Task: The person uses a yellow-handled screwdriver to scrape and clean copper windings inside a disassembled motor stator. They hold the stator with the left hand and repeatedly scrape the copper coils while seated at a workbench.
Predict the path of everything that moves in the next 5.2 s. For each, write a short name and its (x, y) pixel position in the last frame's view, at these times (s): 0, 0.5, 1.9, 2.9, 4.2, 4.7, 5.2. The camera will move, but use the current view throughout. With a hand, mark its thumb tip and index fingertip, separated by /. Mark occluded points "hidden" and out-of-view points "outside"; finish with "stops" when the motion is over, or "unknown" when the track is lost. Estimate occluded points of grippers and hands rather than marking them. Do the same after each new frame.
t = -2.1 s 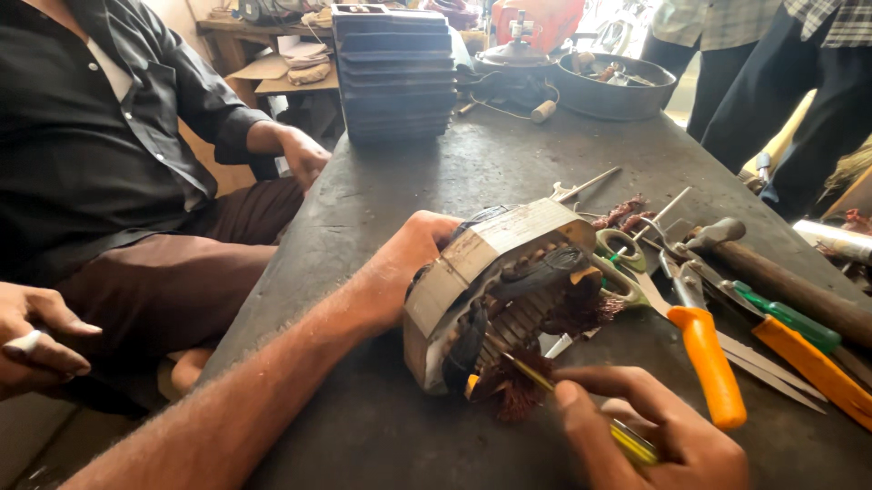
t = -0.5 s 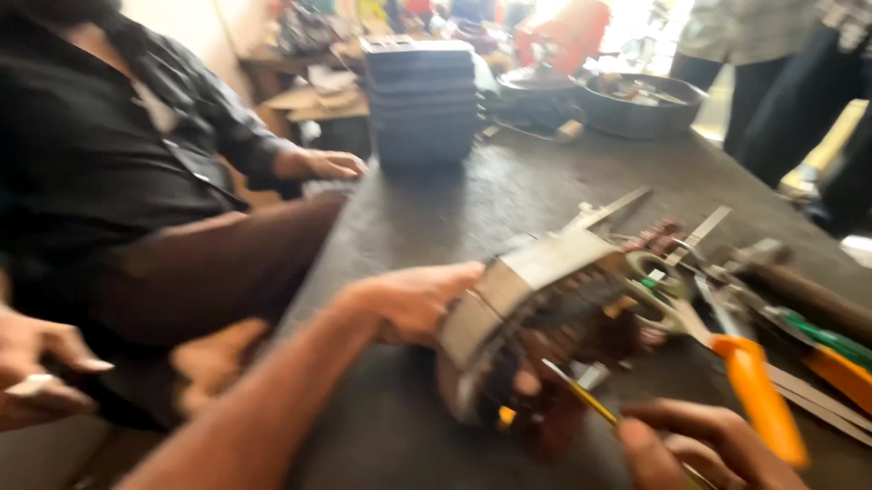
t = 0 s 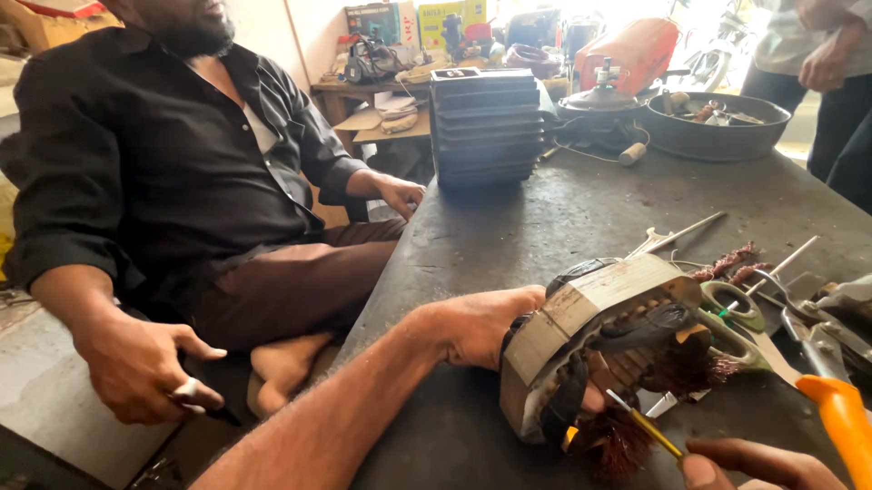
yellow-handled screwdriver: (687, 468) (676, 459) (661, 482) (703, 454) outside outside outside
left hand: (577, 403)/(601, 385) (574, 383)/(597, 371) (551, 237)/(595, 251) (598, 308)/(622, 249) (571, 300)/(570, 274) (566, 323)/(568, 278) (557, 329)/(563, 283)

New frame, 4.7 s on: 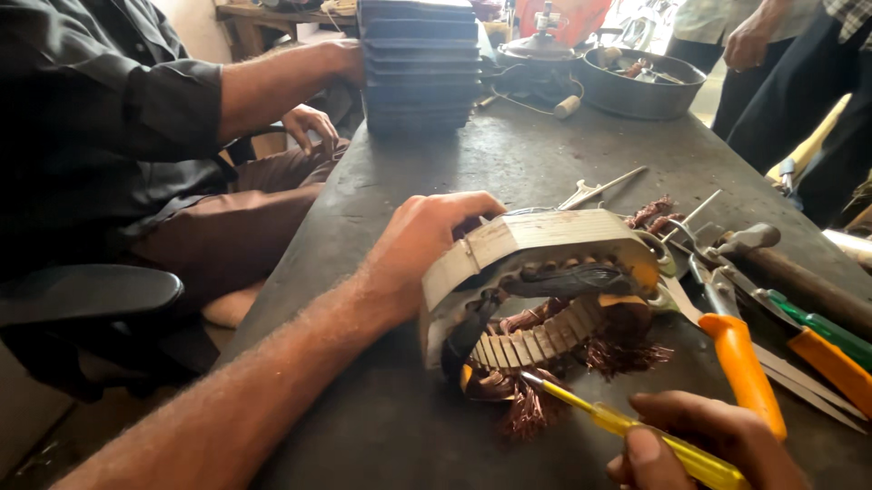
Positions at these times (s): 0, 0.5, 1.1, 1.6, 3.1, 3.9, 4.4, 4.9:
yellow-handled screwdriver: (627, 427) (637, 429) (639, 433) (640, 434) (630, 412) (634, 404) (646, 420) (648, 419)
left hand: (502, 267)/(506, 220) (492, 274)/(500, 226) (505, 274)/(509, 242) (506, 276)/(508, 241) (501, 301)/(519, 288) (486, 320)/(531, 283) (500, 295)/(526, 279) (495, 322)/(522, 312)
right hand: (646, 433)/(665, 409) (663, 432)/(672, 404) (659, 431)/(677, 408) (650, 436)/(684, 411) (659, 417)/(649, 394) (666, 419)/(660, 401) (649, 428)/(673, 399) (657, 419)/(679, 391)

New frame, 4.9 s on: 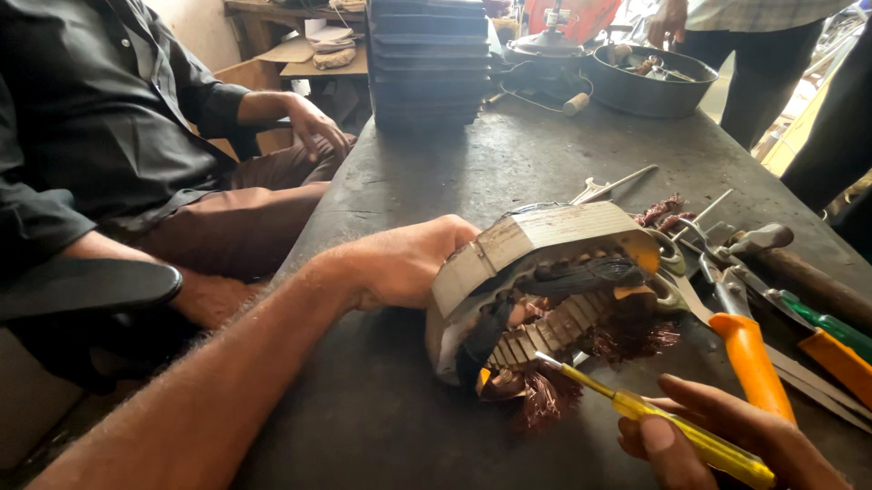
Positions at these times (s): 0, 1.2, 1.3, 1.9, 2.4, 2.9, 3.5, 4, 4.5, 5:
yellow-handled screwdriver: (650, 414) (636, 421) (634, 418) (637, 416) (635, 418) (634, 422) (632, 416) (630, 407) (633, 392) (644, 403)
left hand: (499, 316)/(526, 306) (508, 181)/(502, 179) (516, 190)/(511, 185) (519, 237)/(527, 224) (518, 242)/(529, 225) (515, 244)/(529, 227) (521, 249)/(531, 231) (510, 278)/(531, 267) (506, 299)/(539, 307) (485, 287)/(511, 282)
right hand: (659, 414)/(682, 387) (647, 420)/(662, 385) (646, 422)/(659, 390) (653, 418)/(664, 388) (646, 421)/(656, 391) (646, 424)/(656, 397) (652, 420)/(653, 397) (657, 421)/(652, 396) (668, 418)/(656, 387) (670, 420)/(658, 396)

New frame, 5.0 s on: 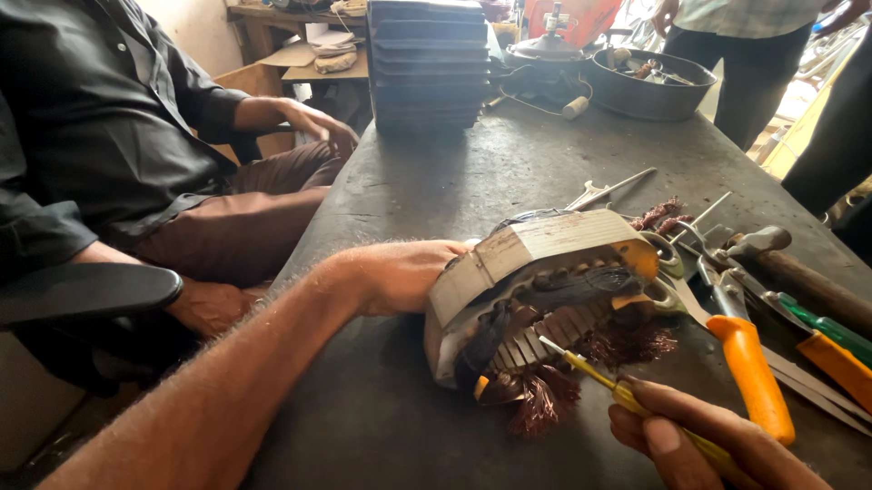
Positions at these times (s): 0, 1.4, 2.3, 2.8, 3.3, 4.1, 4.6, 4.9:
left hand: (483, 291)/(509, 286) (467, 317)/(495, 316) (475, 326)/(495, 316) (482, 317)/(506, 300) (489, 239)/(495, 211) (459, 292)/(482, 288) (494, 316)/(518, 308) (491, 314)/(516, 296)

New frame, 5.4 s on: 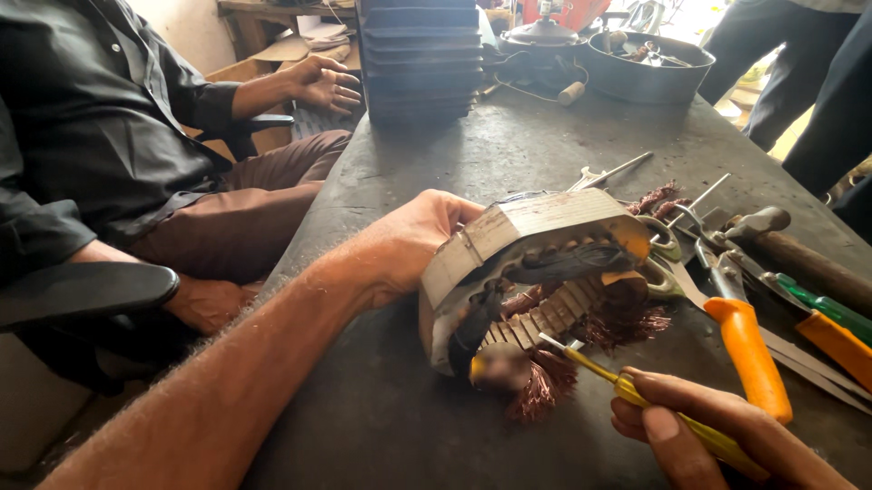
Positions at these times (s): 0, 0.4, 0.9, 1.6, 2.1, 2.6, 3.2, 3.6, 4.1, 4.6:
yellow-handled screwdriver: (643, 397) (641, 400) (655, 412) (670, 388) (668, 399) (660, 403) (649, 394) (646, 388) (632, 379) (645, 395)
left hand: (499, 270)/(515, 253) (493, 251)/(500, 234) (492, 232)/(472, 220) (476, 192)/(455, 221) (482, 282)/(507, 258) (486, 175)/(457, 148) (485, 286)/(511, 267) (498, 315)/(517, 299) (478, 317)/(511, 262) (479, 263)/(498, 245)
right hand: (664, 415)/(657, 388) (661, 420)/(655, 388) (652, 403)/(708, 378) (671, 373)/(690, 385) (651, 393)/(672, 397) (648, 393)/(669, 393) (637, 382)/(659, 378) (641, 384)/(672, 373) (619, 383)/(649, 367) (653, 389)/(670, 386)

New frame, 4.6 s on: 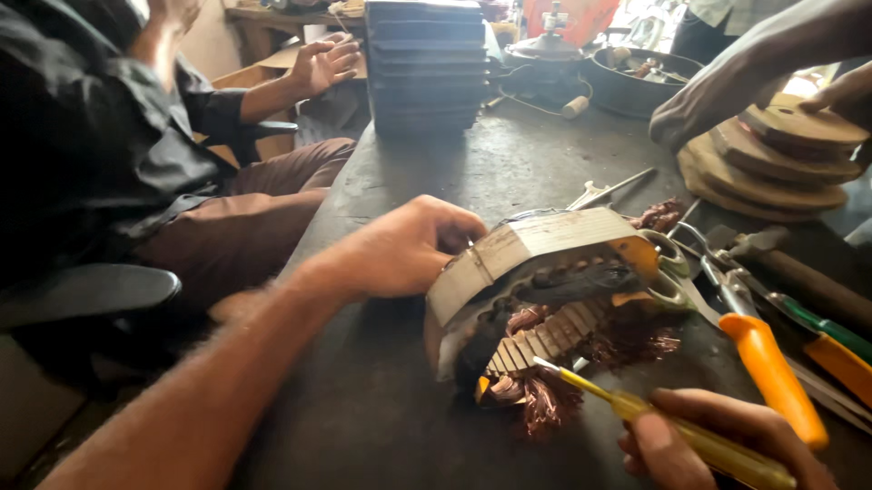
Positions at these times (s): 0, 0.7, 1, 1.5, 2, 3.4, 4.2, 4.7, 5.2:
yellow-handled screwdriver: (654, 419) (653, 429) (652, 431) (647, 426) (649, 411) (645, 406) (646, 392) (651, 393) (653, 410)
left hand: (486, 281)/(505, 262) (495, 223)/(495, 237) (490, 230)/(494, 238) (495, 244)/(496, 247) (495, 252)/(501, 248) (489, 232)/(484, 224) (501, 275)/(514, 316) (497, 267)/(514, 282) (491, 265)/(499, 240)
right hand: (661, 413)/(679, 409) (652, 424)/(680, 414) (650, 423)/(678, 414) (657, 409)/(677, 414) (674, 401)/(684, 402) (665, 402)/(682, 397) (664, 400)/(670, 386) (668, 402)/(674, 386) (668, 422)/(679, 407)

